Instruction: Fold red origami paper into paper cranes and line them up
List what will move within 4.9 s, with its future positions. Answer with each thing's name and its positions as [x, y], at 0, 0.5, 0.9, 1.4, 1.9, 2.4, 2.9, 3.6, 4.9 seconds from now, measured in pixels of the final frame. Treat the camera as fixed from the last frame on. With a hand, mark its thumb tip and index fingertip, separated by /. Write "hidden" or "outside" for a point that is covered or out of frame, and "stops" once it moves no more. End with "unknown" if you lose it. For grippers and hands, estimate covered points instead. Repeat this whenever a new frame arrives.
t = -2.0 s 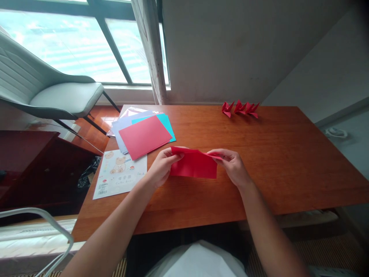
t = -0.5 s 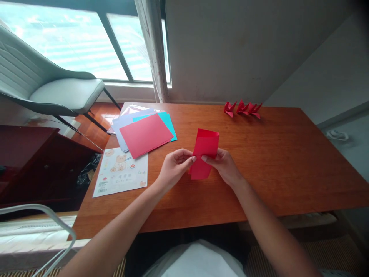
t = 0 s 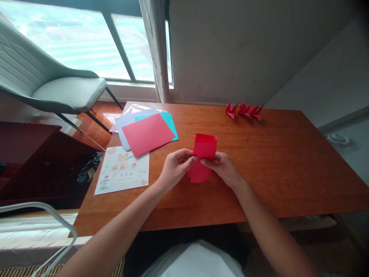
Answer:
creased red origami paper: [202, 158] [202, 163] [204, 162] [201, 159] [198, 150] [195, 147] [195, 147] [195, 147] [199, 158]
left hand: [199, 159]/[196, 158] [200, 161]/[197, 163] [201, 162]/[198, 164] [198, 159]/[197, 160] [187, 147]/[185, 148] [181, 144]/[180, 144] [181, 143]/[180, 144] [181, 143]/[179, 143] [185, 153]/[187, 149]
right hand: [201, 161]/[198, 154] [202, 147]/[205, 148] [207, 144]/[208, 144] [208, 145]/[211, 144] [215, 141]/[219, 141] [214, 143]/[218, 142] [215, 141]/[218, 142] [215, 141]/[219, 143] [214, 152]/[214, 151]

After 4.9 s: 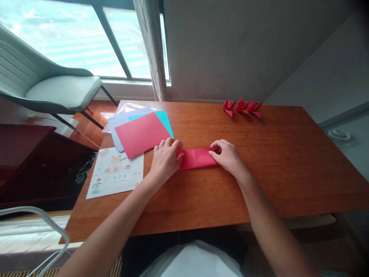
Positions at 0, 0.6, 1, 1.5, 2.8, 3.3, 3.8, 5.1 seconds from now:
creased red origami paper: [196, 158] [196, 160] [196, 159] [199, 158] [195, 157] [201, 163] [205, 163] [194, 147]
left hand: [181, 153]/[183, 149] [195, 162]/[195, 158] [198, 168]/[195, 156] [196, 169]/[194, 157] [181, 167]/[173, 152] [184, 162]/[176, 151] [193, 163]/[191, 163] [186, 149]/[188, 145]
right hand: [211, 152]/[211, 150] [196, 157]/[203, 152] [196, 167]/[202, 152] [217, 166]/[217, 152] [214, 165]/[219, 153] [199, 158]/[201, 153] [208, 153]/[207, 152] [203, 146]/[200, 145]

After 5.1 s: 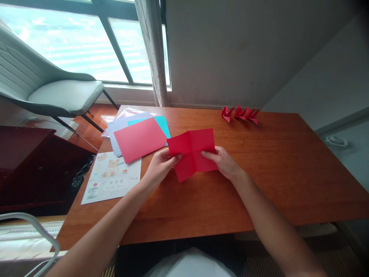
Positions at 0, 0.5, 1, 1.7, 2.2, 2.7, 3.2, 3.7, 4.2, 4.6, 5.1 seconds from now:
creased red origami paper: [192, 153] [189, 155] [188, 156] [193, 150] [192, 169] [200, 169] [197, 162] [192, 159] [191, 162] [199, 171] [200, 172]
left hand: [184, 155]/[186, 151] [186, 158]/[186, 156] [182, 153]/[184, 151] [186, 158]/[186, 156] [159, 148]/[164, 141] [194, 182]/[202, 172] [190, 174]/[193, 169] [202, 179]/[202, 161] [212, 196]/[206, 166] [213, 204]/[210, 173] [214, 203]/[210, 173]
right hand: [201, 153]/[197, 150] [196, 156]/[193, 153] [199, 151]/[194, 149] [207, 144]/[203, 144] [208, 177]/[195, 176] [210, 185]/[199, 182] [209, 169]/[204, 170] [203, 157]/[201, 154] [196, 150]/[187, 149] [202, 154]/[198, 156] [211, 154]/[206, 148]

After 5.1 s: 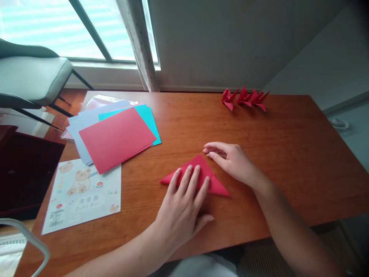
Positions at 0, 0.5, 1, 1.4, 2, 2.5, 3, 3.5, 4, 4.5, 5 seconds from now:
right hand: [210, 154]/[203, 147] [209, 155]/[205, 152] [210, 154]/[205, 152] [210, 154]/[205, 152] [208, 153]/[200, 139] [204, 157]/[201, 156] stops

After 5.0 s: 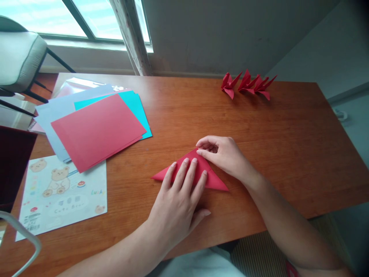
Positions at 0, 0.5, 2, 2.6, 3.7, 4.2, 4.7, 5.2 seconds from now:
left hand: [210, 210]/[206, 173] [210, 209]/[206, 173] [190, 178]/[201, 169] [193, 178]/[199, 173] [198, 182]/[197, 170] [195, 184]/[198, 176] [169, 180]/[190, 169] [161, 208]/[175, 183]
right hand: [199, 151]/[196, 149] [199, 149]/[198, 149] [202, 169]/[203, 166] [190, 182]/[200, 161] [228, 188]/[232, 171] [204, 182]/[202, 178] [205, 182]/[206, 184] [205, 183]/[207, 186]

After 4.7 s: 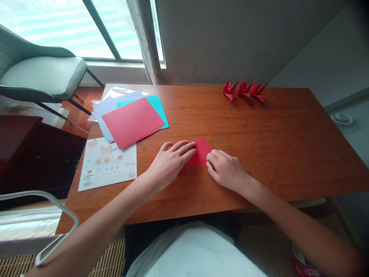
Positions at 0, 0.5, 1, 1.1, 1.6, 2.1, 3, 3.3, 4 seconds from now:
creased red origami paper: [200, 154] [199, 154] [199, 152] [199, 153] [201, 153] [202, 153] [200, 152] [200, 156] [186, 171]
left hand: [181, 159]/[197, 152] [175, 178]/[186, 159] [201, 192]/[199, 165] [196, 190]/[195, 164] [181, 184]/[179, 158] [180, 183]/[175, 157] [196, 185]/[196, 164] [195, 184]/[195, 162] [189, 177]/[184, 151]
right hand: [210, 163]/[211, 166] [210, 163]/[211, 167] [206, 179]/[200, 165] [208, 180]/[201, 166] [227, 185]/[225, 168] [230, 182]/[231, 165] [205, 153]/[209, 138] [208, 158]/[212, 138] [190, 186]/[181, 171]

